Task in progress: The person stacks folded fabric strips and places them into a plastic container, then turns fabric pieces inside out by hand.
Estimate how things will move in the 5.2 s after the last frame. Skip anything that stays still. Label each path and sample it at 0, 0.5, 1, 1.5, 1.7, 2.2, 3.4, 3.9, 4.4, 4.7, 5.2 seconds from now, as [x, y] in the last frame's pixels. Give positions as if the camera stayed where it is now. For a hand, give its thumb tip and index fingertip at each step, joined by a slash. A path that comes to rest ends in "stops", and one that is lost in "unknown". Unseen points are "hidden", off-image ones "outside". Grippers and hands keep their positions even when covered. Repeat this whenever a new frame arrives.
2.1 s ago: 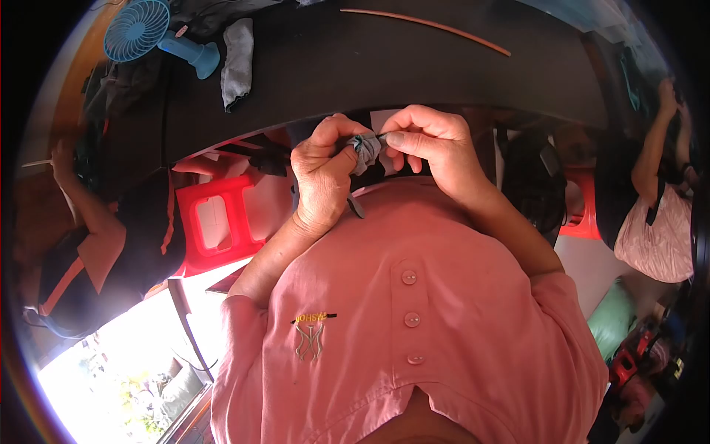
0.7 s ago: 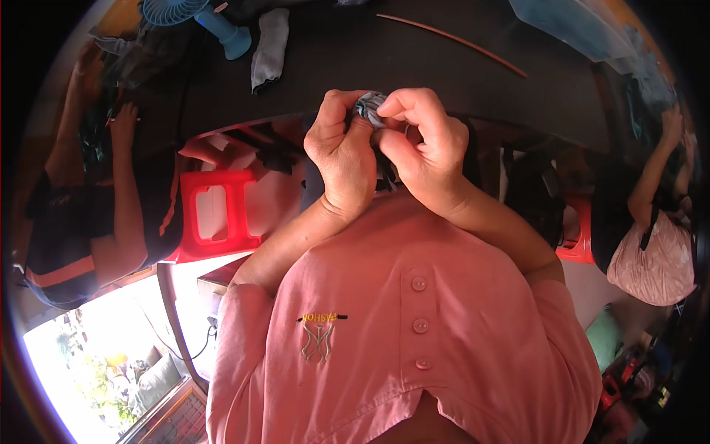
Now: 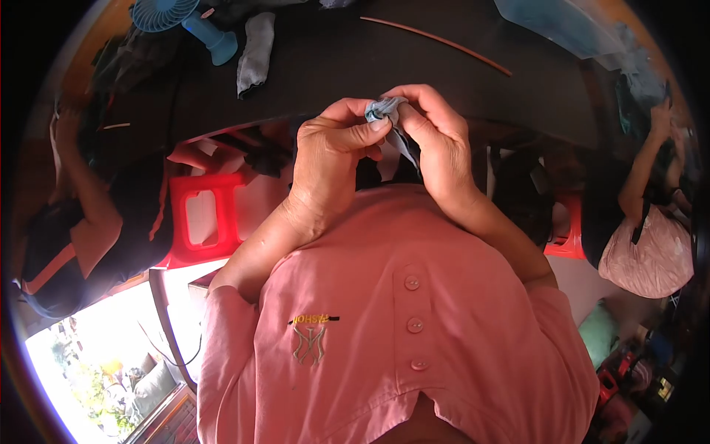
grey and teal fabric sleeve: [387, 112] [390, 155] [382, 169] [375, 154] [383, 156] [383, 172] [389, 167] [381, 164] [374, 168] [373, 170] [379, 180]
left hand: [386, 116]/[386, 112] [390, 167]/[396, 175] [375, 179]/[381, 201] [368, 151]/[375, 187] [380, 158]/[398, 195] [380, 177]/[403, 203] [381, 170]/[399, 200] [395, 171]/[400, 199] [361, 152]/[397, 180] [360, 151]/[391, 173] [365, 159]/[397, 178]
right hand: [397, 109]/[393, 101] [387, 127]/[396, 130] [330, 143]/[331, 149] [405, 157]/[396, 145] [411, 157]/[406, 145] [405, 184]/[404, 178] [423, 170]/[417, 164] [410, 176]/[411, 153] [406, 156]/[412, 146] [387, 169]/[389, 189] [406, 172]/[408, 190]

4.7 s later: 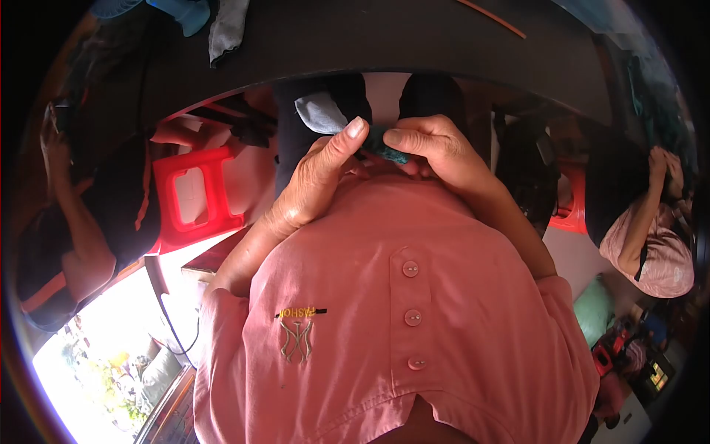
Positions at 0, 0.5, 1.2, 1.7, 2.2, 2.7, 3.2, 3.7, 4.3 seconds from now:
grey and teal fabric sleeve: [369, 138] [377, 150] [365, 138] [397, 178] [406, 139] [381, 121] [386, 127] [398, 122] [371, 110]
left hand: [354, 116]/[390, 141] [360, 126]/[398, 147] [387, 158]/[388, 176] [402, 183]/[396, 200] [391, 150]/[397, 155] [390, 144]/[389, 134] [384, 151]/[387, 147] [375, 154]/[367, 153] [362, 140]/[370, 141]
right hand: [386, 136]/[389, 159] [410, 140]/[412, 161] [400, 138]/[406, 150] [405, 155]/[395, 152] [428, 142]/[430, 143] [411, 141]/[413, 155] [402, 148]/[410, 158] [406, 163]/[414, 165] [385, 150]/[400, 160]

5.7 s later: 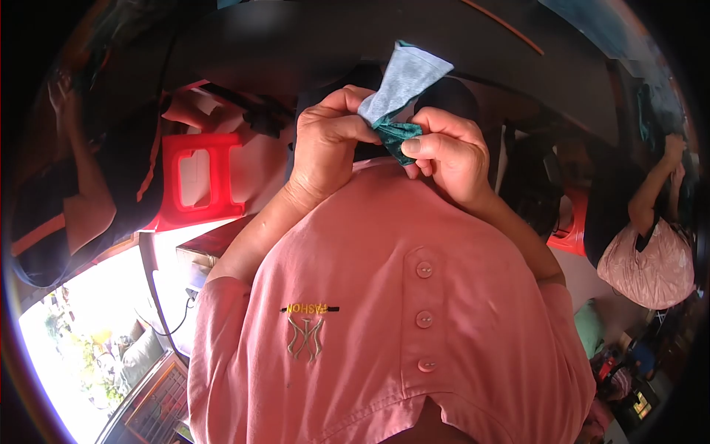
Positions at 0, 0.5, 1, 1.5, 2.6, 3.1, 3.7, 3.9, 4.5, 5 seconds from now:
grey and teal fabric sleeve: [395, 105] [410, 117] [406, 140] [410, 122] [393, 73] [433, 51] [455, 29] [453, 28] [475, 21] [463, 7]
left hand: [373, 127]/[373, 113] [378, 126]/[374, 117] [393, 160]/[392, 161] [390, 139]/[398, 138] [364, 104]/[369, 82] [406, 46]/[396, 25] [432, 42]/[432, 22] [421, 43]/[427, 20] [440, 37]/[450, 20] [419, 24]/[432, 11]
right hand: [411, 142]/[415, 155] [406, 153]/[406, 162] [406, 174]/[413, 185] [412, 186]/[424, 198] [397, 127]/[404, 138] [410, 107]/[427, 118] [480, 17]/[472, 46] [467, 26]/[472, 49] [478, 15]/[480, 35] [462, 17]/[459, 17]

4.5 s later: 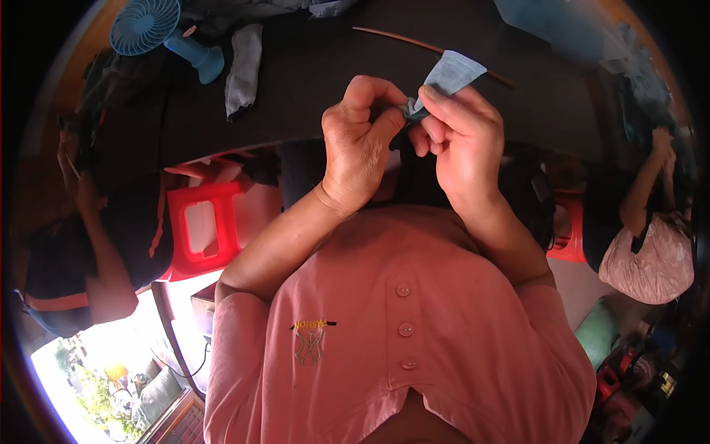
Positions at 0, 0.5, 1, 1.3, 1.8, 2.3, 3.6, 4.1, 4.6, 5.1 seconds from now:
grey and teal fabric sleeve: [429, 91] [416, 75] [412, 84] [408, 92] [405, 98] [409, 108] [420, 113] [419, 112] [404, 113] [409, 125]
left hand: [398, 112]/[405, 94] [377, 101]/[387, 88] [390, 111]/[407, 97] [404, 116]/[415, 99] [389, 106]/[404, 89] [398, 110]/[427, 84] [416, 124]/[431, 119] [409, 117]/[416, 105] [399, 117]/[416, 106] [403, 123]/[414, 111]
right hand: [430, 86]/[434, 107] [415, 92]/[413, 89] [418, 98]/[419, 94] [420, 99]/[425, 99] [427, 100]/[428, 101] [429, 103]/[435, 101] [427, 122]/[450, 126] [437, 128]/[451, 123] [421, 118]/[431, 116] [417, 133]/[429, 128]

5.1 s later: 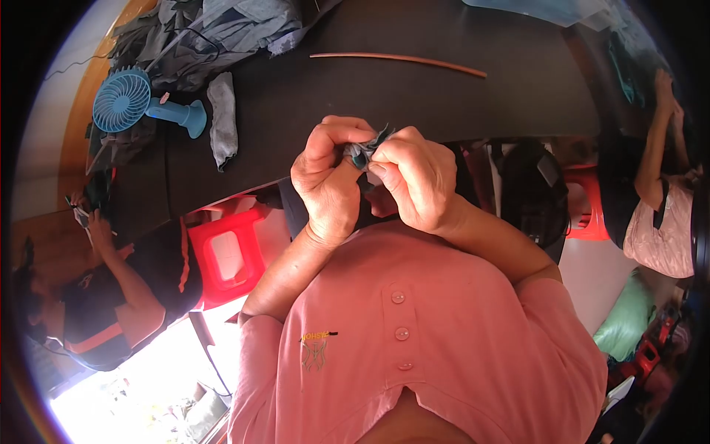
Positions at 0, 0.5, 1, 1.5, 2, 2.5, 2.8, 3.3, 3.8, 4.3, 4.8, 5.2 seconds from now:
grey and teal fabric sleeve: [364, 153] [361, 150] [370, 155] [357, 161] [340, 142] [329, 133] [319, 106] [355, 131] [357, 142] [385, 162] [378, 182] [366, 189]
left hand: [363, 150]/[367, 138] [365, 148]/[370, 136] [370, 150]/[375, 135] [358, 154]/[361, 143] [342, 144]/[347, 129] [321, 137]/[333, 127] [330, 113]/[337, 106] [349, 136]/[356, 134] [351, 140]/[355, 145] [363, 165]/[379, 178] [351, 171]/[381, 210] [336, 188]/[370, 204]
right hand: [374, 160]/[380, 154] [394, 136]/[393, 125] [391, 137]/[394, 136] [375, 136]/[390, 121] [365, 139]/[349, 139] [346, 139]/[349, 117] [331, 103]/[337, 88] [352, 83]/[366, 84] [358, 83]/[368, 81] [385, 91]/[398, 90] [375, 117]/[390, 117] [358, 137]/[371, 135]

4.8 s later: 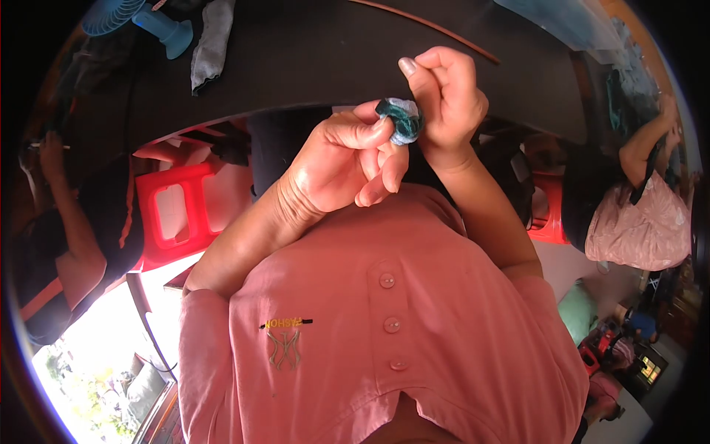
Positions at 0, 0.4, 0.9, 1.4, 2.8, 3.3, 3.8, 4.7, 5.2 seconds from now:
grey and teal fabric sleeve: [401, 120] [386, 125] [370, 169] [378, 185] [398, 180] [399, 189] [379, 155] [373, 131] [375, 134]
left hand: [378, 99]/[401, 149] [356, 113]/[387, 141] [350, 163]/[380, 176] [354, 175]/[373, 185] [391, 169]/[398, 187] [399, 195]/[400, 205] [384, 171]/[395, 169] [378, 146]/[385, 140] [371, 153]/[383, 140]
right hand: [409, 57]/[427, 60] [385, 72]/[405, 71] [361, 121]/[366, 119] [380, 135]/[380, 140] [376, 139]/[376, 141] [321, 150]/[324, 154] [318, 128]/[318, 137] [410, 129]/[399, 122] [416, 137]/[408, 123]

